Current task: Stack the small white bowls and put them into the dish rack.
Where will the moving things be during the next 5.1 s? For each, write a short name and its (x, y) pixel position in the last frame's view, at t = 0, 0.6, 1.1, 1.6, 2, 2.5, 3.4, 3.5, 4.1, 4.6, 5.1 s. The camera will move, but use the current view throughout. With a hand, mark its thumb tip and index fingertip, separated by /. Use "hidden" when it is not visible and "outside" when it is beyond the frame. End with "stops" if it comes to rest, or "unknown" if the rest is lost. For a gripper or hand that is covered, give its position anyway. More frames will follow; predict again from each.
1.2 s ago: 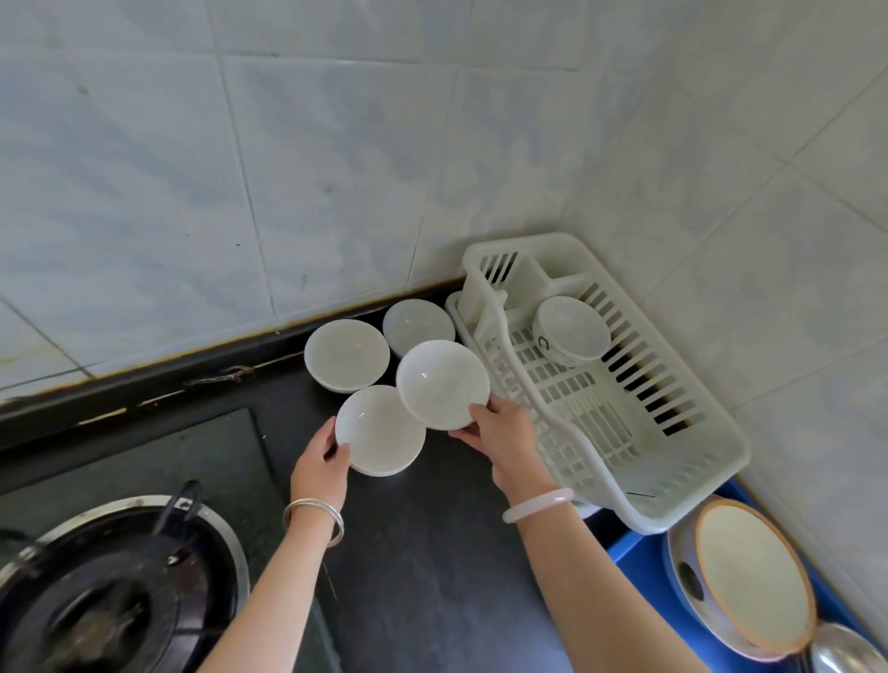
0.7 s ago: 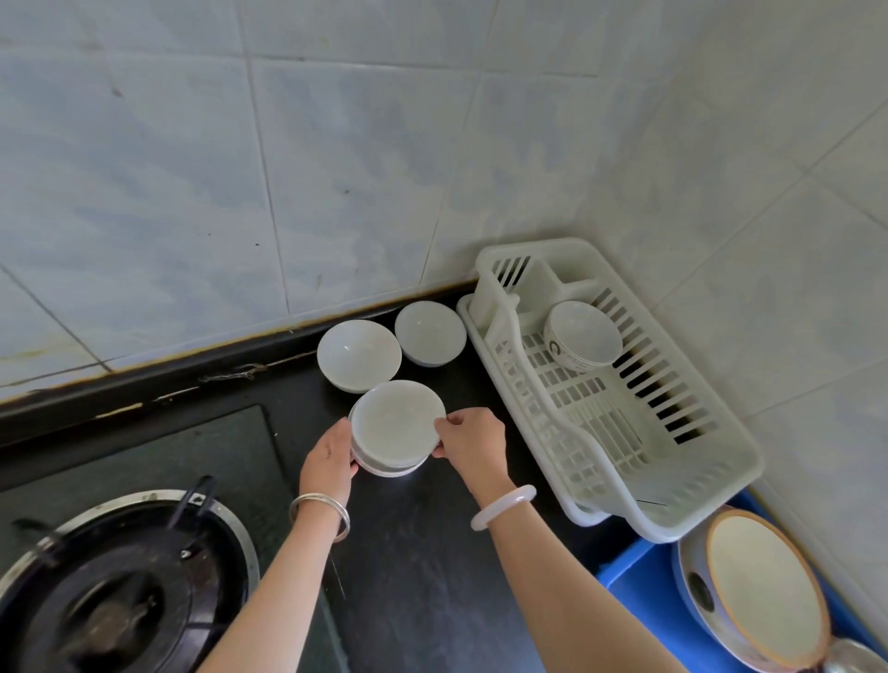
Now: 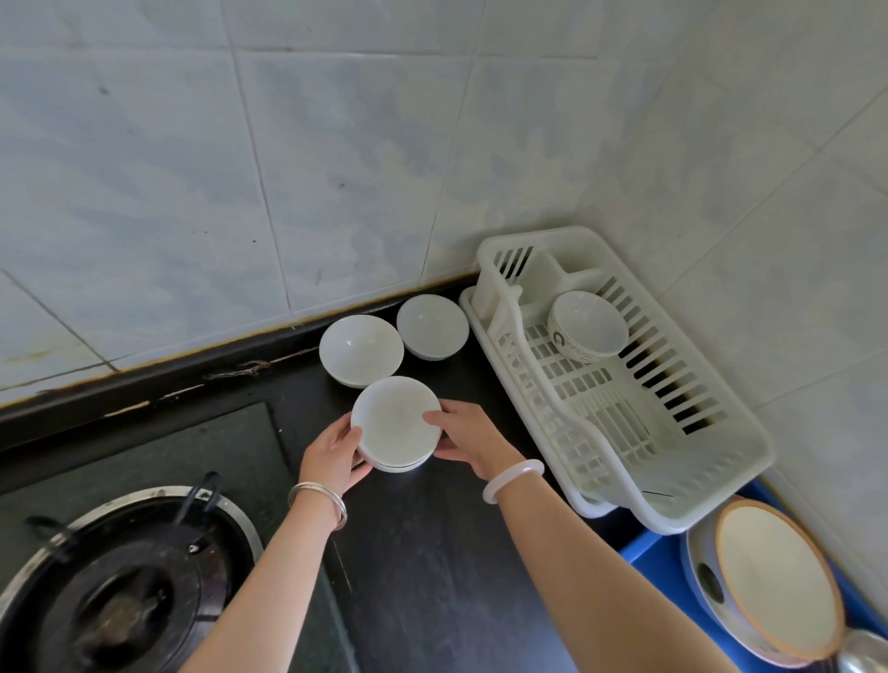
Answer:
small white bowl: (397, 420) (591, 346) (658, 400) (654, 411) stops
small white bowl: (394, 438) (585, 367) (653, 415) (648, 424) stops
small white bowl with bluish rim: (433, 326) (433, 326) (433, 326) (433, 326) (433, 326) (433, 326) (433, 326) (433, 326) (390, 317) (366, 346) (364, 346)
left hand: (360, 430)/(358, 412) (548, 339)/(543, 320) (620, 397)/(619, 387) (628, 404)/(622, 393) (636, 401)/(628, 394) (573, 371)/(573, 356) (344, 376)/(315, 349) (344, 376)/(319, 348) (329, 356)/(329, 342) (328, 355)/(321, 347) (331, 352)/(326, 340)
right hand: (425, 416)/(423, 403) (637, 314)/(617, 346) (697, 365)/(681, 396) (686, 379)/(672, 404) (688, 397)/(686, 416) (666, 375)/(646, 377) (450, 350)/(446, 357) (449, 353)/(446, 349) (427, 329)/(418, 332) (405, 344)/(403, 353) (391, 327)/(392, 338)

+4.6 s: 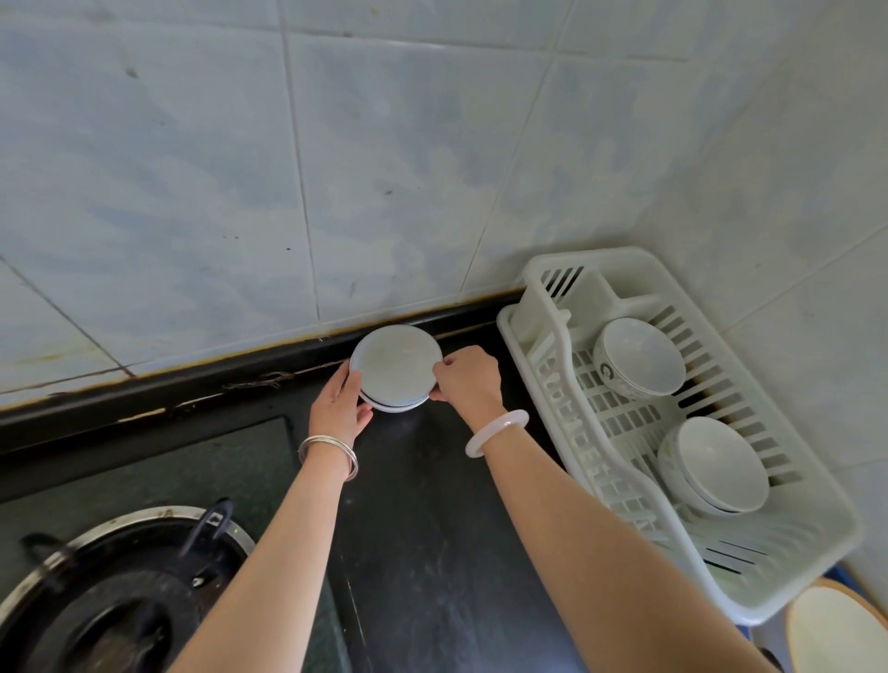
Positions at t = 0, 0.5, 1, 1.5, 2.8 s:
small white bowl: (393, 382) (394, 381) (543, 353) (654, 405) (626, 432)
small white bowl with bluish rim: (397, 365) (395, 366) (549, 341) (666, 397) (636, 424)
left hand: (355, 373)/(348, 361) (359, 370)/(355, 356) (499, 327)/(501, 311) (624, 371)/(623, 355) (619, 379)/(616, 393)
right hand: (439, 366)/(435, 375) (426, 347)/(425, 357) (614, 326)/(587, 342) (722, 407)/(696, 421) (681, 449)/(658, 460)

